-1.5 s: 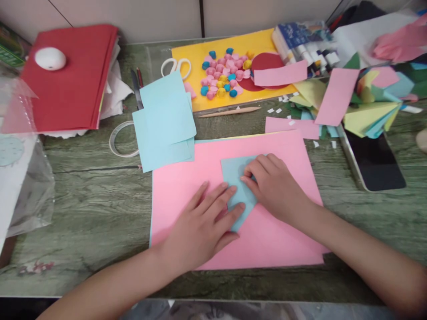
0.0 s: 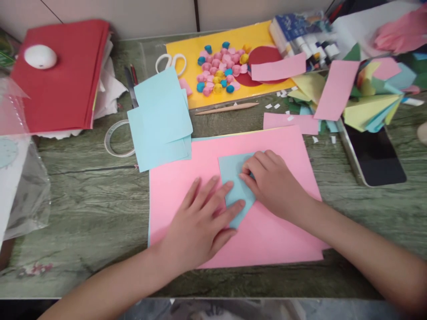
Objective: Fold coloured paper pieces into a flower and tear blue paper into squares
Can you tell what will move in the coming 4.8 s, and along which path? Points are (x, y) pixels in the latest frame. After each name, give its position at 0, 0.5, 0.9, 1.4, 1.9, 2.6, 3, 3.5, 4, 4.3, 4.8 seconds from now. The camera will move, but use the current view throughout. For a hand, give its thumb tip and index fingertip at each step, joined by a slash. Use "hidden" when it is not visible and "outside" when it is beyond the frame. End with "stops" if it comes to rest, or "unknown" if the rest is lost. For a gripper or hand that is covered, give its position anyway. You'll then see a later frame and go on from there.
right hand: (242, 175)/(247, 177) (242, 175)/(247, 177) (242, 175)/(247, 177) (242, 174)/(247, 177) (238, 184)/(247, 178) (238, 185)/(246, 177) (239, 183)/(247, 177) stops

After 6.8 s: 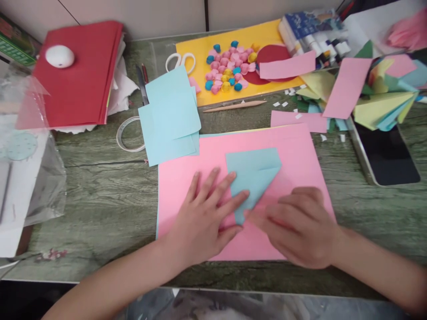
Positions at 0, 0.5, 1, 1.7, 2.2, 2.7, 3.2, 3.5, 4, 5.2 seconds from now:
left hand: (242, 228)/(248, 193) (241, 228)/(251, 196) (241, 226)/(254, 202) (236, 254)/(249, 228) (228, 263)/(242, 241) (243, 226)/(250, 206) (244, 228)/(255, 207) (242, 228)/(256, 212) (245, 267)/(250, 242) (236, 266)/(245, 247)
right hand: (270, 225)/(251, 217) (269, 231)/(248, 216) (293, 191)/(276, 179) (293, 188)/(281, 174) (292, 187)/(281, 174) (291, 188)/(280, 173) (286, 210)/(260, 199) (299, 181)/(280, 169) (301, 181)/(281, 169) (272, 166)/(277, 148)

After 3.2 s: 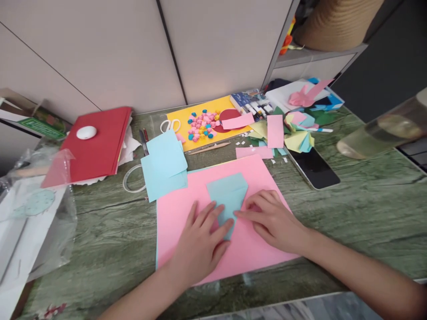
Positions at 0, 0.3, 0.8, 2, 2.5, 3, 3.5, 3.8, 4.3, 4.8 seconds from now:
folded light blue paper: (228, 196) (228, 196) (227, 198) (225, 199) (225, 191) (226, 227) (223, 222) (222, 220) (223, 218) (226, 219)
left hand: (227, 241)/(234, 221) (226, 241)/(235, 225) (230, 272)/(232, 250) (224, 275)/(230, 257) (219, 275)/(220, 264) (207, 231)/(210, 209) (214, 233)/(215, 207) (213, 234)/(216, 206) (216, 232)/(215, 208) (214, 231)/(216, 209)
right hand: (256, 219)/(235, 213) (262, 196)/(248, 189) (262, 195)/(249, 188) (239, 187)/(240, 174) (244, 174)/(243, 174) (255, 245)/(246, 245) (236, 224)/(241, 228) (233, 217)/(236, 217) (234, 210)/(234, 208) (230, 265)/(218, 236)

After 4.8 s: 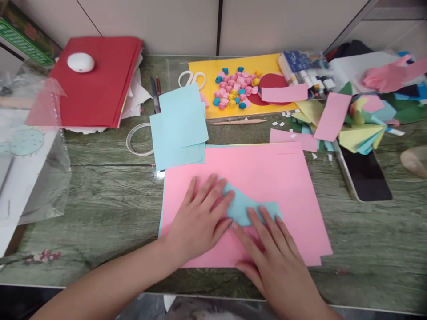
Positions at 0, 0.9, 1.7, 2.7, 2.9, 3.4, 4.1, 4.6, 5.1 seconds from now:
left hand: (230, 219)/(234, 195) (210, 202)/(228, 188) (209, 202)/(229, 188) (220, 214)/(237, 200) (222, 217)/(238, 201) (220, 212)/(237, 197) unknown

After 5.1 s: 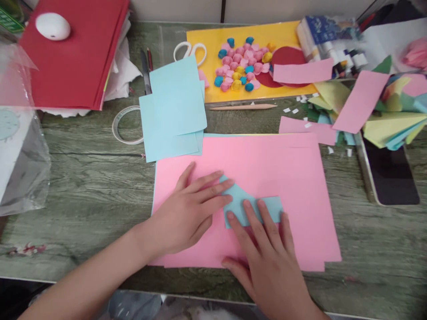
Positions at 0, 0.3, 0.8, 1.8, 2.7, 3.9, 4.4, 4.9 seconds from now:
left hand: (216, 211)/(235, 202) (212, 210)/(232, 201) (214, 203)/(230, 184) (220, 210)/(230, 186) (228, 227)/(241, 218) (227, 224)/(238, 222) (231, 227)/(234, 224) (216, 210)/(239, 197)

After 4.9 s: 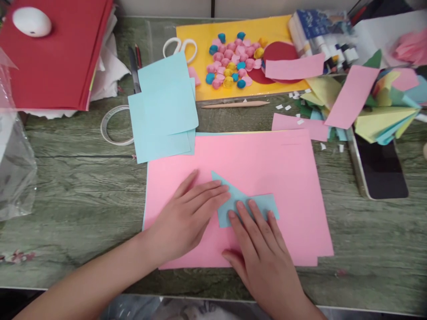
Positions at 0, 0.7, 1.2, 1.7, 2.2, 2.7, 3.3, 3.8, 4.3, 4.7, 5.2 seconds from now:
left hand: (208, 210)/(232, 197) (203, 208)/(230, 198) (220, 215)/(230, 208) (224, 221)/(229, 208) (220, 215)/(230, 207) (220, 216)/(230, 201) (221, 219)/(231, 208) (223, 223)/(231, 209) (223, 223)/(231, 204) (223, 223)/(231, 210) (223, 224)/(237, 207)

